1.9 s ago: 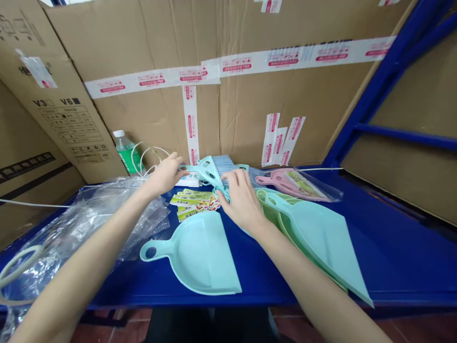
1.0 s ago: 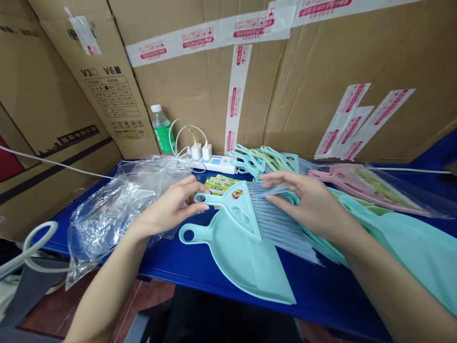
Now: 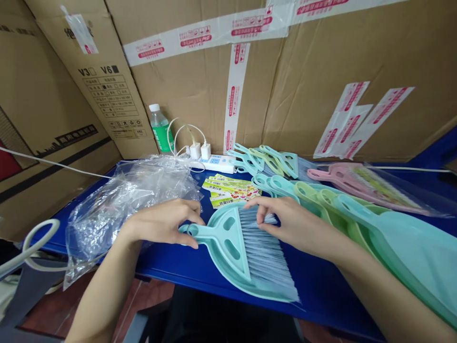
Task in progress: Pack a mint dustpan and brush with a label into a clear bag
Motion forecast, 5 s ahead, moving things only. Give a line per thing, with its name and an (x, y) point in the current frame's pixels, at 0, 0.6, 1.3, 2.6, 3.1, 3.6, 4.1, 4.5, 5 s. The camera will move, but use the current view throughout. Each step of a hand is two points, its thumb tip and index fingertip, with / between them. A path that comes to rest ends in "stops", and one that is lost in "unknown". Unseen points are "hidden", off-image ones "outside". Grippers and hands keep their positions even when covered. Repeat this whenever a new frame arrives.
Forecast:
mint dustpan: (241, 254) (244, 262) (248, 261) (251, 261) (251, 262) (251, 262) (245, 260) stops
mint hand brush: (244, 244) (247, 251) (245, 255) (245, 257) (245, 258) (244, 258) (241, 251) stops
left hand: (199, 249)/(205, 240) (206, 238)/(212, 235) (202, 235)/(215, 223) (204, 235)/(224, 229) (204, 237)/(219, 234) (204, 237)/(218, 235) (200, 235)/(209, 238) (203, 242)/(207, 226) (203, 237)/(211, 228)
right hand: (261, 219)/(242, 212) (234, 239)/(227, 220) (223, 240)/(222, 224) (223, 240)/(216, 229) (224, 239)/(217, 232) (223, 239)/(216, 232) (231, 220)/(221, 211) (242, 214)/(233, 214) (242, 215)/(232, 212)

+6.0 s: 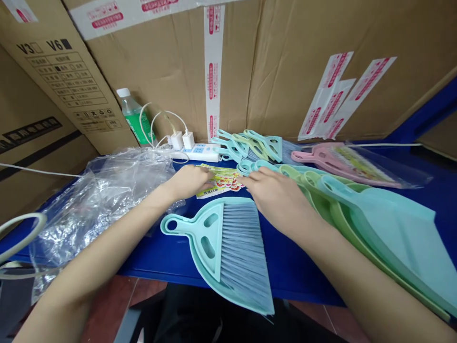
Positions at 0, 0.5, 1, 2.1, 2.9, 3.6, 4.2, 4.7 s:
yellow-green paper label: (217, 189) (219, 187) (221, 201) (243, 249) stops
left hand: (212, 184)/(209, 181) (205, 178)/(205, 182) (211, 203)/(216, 207) (230, 235)/(228, 240) (234, 264)/(231, 247) (183, 200)/(191, 196) (172, 194)/(178, 193) (172, 194)/(177, 197)
right hand: (250, 187)/(239, 190) (248, 185)/(239, 187) (231, 183)/(223, 159) (242, 204)/(237, 211) (234, 216)/(226, 214) (236, 194)/(233, 193) (251, 184)/(243, 193) (245, 188)/(235, 192)

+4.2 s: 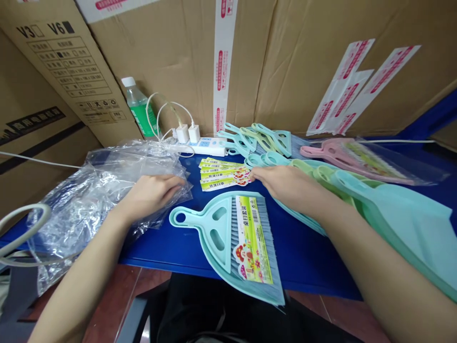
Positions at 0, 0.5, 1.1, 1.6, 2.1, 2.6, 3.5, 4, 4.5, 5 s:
mint dustpan: (234, 246) (234, 246) (234, 247) (226, 223) (235, 229) stops
mint hand brush: (230, 235) (230, 235) (231, 236) (224, 217) (231, 222) (234, 221) stops
yellow-green paper label: (251, 240) (251, 240) (252, 242) (246, 224) (254, 227) (258, 227) stops
clear plastic bag: hidden hidden hidden hidden hidden hidden (111, 200) (117, 201) (149, 186) (169, 206)
left hand: (180, 186)/(185, 186) (180, 186)/(184, 189) (202, 230)/(214, 199) (187, 215)/(198, 186) (199, 218)/(206, 195) (173, 198)/(181, 184) (145, 212)/(125, 182) (136, 205)/(118, 174) (134, 208)/(157, 209) (125, 203)/(150, 204)
right hand: (261, 178)/(252, 186) (254, 181)/(243, 186) (247, 177)/(236, 174) (245, 188)/(263, 152) (248, 208)/(237, 199) (251, 211)/(239, 197) (253, 218)/(241, 196) (251, 220)/(240, 194) (254, 213)/(242, 195) (254, 209)/(241, 191)

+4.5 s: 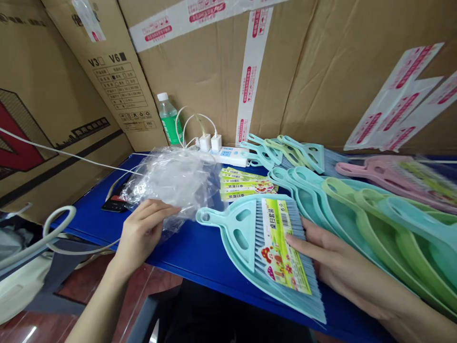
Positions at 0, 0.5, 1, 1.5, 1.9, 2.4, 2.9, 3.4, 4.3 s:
mint dustpan: (258, 248) (259, 247) (265, 248) (324, 259) (270, 244) (253, 234) (243, 232) (231, 222) (246, 218)
mint hand brush: (254, 237) (254, 238) (260, 238) (317, 246) (266, 232) (249, 225) (239, 221) (227, 216) (243, 212)
yellow-green paper label: (282, 247) (282, 247) (290, 249) (367, 274) (290, 247) (269, 236) (256, 234) (244, 223) (263, 219)
clear plastic bag: (175, 191) (191, 211) (187, 201) (181, 200) (181, 203) (180, 198) (182, 202) (187, 203) (203, 209)
left hand: (160, 210)/(180, 213) (154, 204)/(174, 207) (189, 216)/(204, 210) (201, 199)/(205, 198) (201, 201)/(204, 205) (204, 197)/(204, 201) (207, 193)/(201, 201) (221, 201)/(221, 200) (181, 179)/(186, 181)
right hand: (279, 232)/(265, 210) (279, 227)/(264, 206) (287, 230)/(272, 204) (352, 254)/(344, 208) (291, 234)/(288, 205) (272, 224)/(263, 210) (261, 222)/(255, 208) (244, 214)/(242, 203) (264, 207)/(256, 197)

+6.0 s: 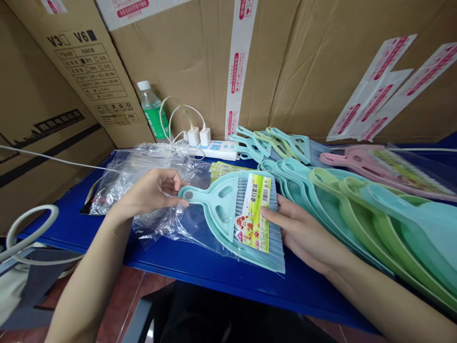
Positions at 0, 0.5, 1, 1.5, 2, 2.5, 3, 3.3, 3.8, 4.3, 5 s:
mint dustpan: (239, 215) (240, 213) (238, 213) (233, 222) (232, 224) (235, 224) (233, 230) stops
mint hand brush: (236, 210) (237, 208) (236, 208) (230, 217) (230, 218) (232, 219) (230, 225) stops
yellow-green paper label: (254, 212) (257, 212) (255, 213) (251, 223) (249, 224) (252, 225) (250, 230) stops
clear plastic bag: (216, 215) (222, 216) (223, 217) (229, 230) (238, 234) (241, 234) (241, 240) (239, 238) stops
left hand: (189, 206)/(173, 195) (186, 205)/(167, 198) (185, 204)/(161, 198) (183, 215)/(165, 204) (184, 216)/(176, 208) (195, 220)/(197, 209) (192, 220)/(192, 212) (192, 216)/(195, 209) stops
right hand: (251, 204)/(249, 194) (256, 198)/(253, 191) (263, 189)/(255, 186) (259, 207)/(252, 185) (262, 213)/(252, 196) (259, 218)/(249, 204) (261, 219)/(249, 207) (266, 219)/(250, 210) (267, 211)/(255, 209) (262, 214)/(254, 199) (264, 208)/(248, 201)

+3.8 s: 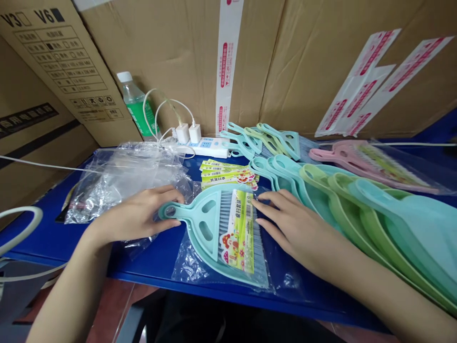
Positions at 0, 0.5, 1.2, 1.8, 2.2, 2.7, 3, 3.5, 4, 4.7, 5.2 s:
mint dustpan: (221, 231) (221, 231) (222, 232) (213, 223) (212, 222) (219, 211) (221, 207) (217, 205) stops
mint hand brush: (218, 226) (219, 225) (219, 226) (210, 216) (207, 214) (216, 203) (219, 202) (216, 200) stops
yellow-green paper label: (239, 232) (241, 233) (241, 233) (225, 231) (218, 230) (221, 221) (227, 217) (218, 215) stops
clear plastic bag: (228, 242) (228, 242) (227, 242) (221, 241) (219, 242) (226, 234) (229, 234) (222, 226) stops
left hand: (180, 219)/(183, 210) (180, 218)/(183, 210) (180, 218)/(185, 210) (180, 196)/(194, 193) (183, 185)/(201, 190) (210, 180)/(219, 183) (213, 246)/(212, 240) (188, 227)/(196, 231) (188, 236)/(196, 240) (182, 232)/(191, 239) (180, 241)/(192, 238)
right hand: (259, 212)/(247, 209) (253, 215)/(245, 199) (255, 208)/(239, 201) (250, 216)/(242, 223) (247, 213)/(238, 222) (246, 220)/(249, 234) (246, 223)/(254, 239) (252, 229)/(244, 239) (254, 228)/(246, 240) (266, 226)/(251, 240) (259, 228)/(255, 247)

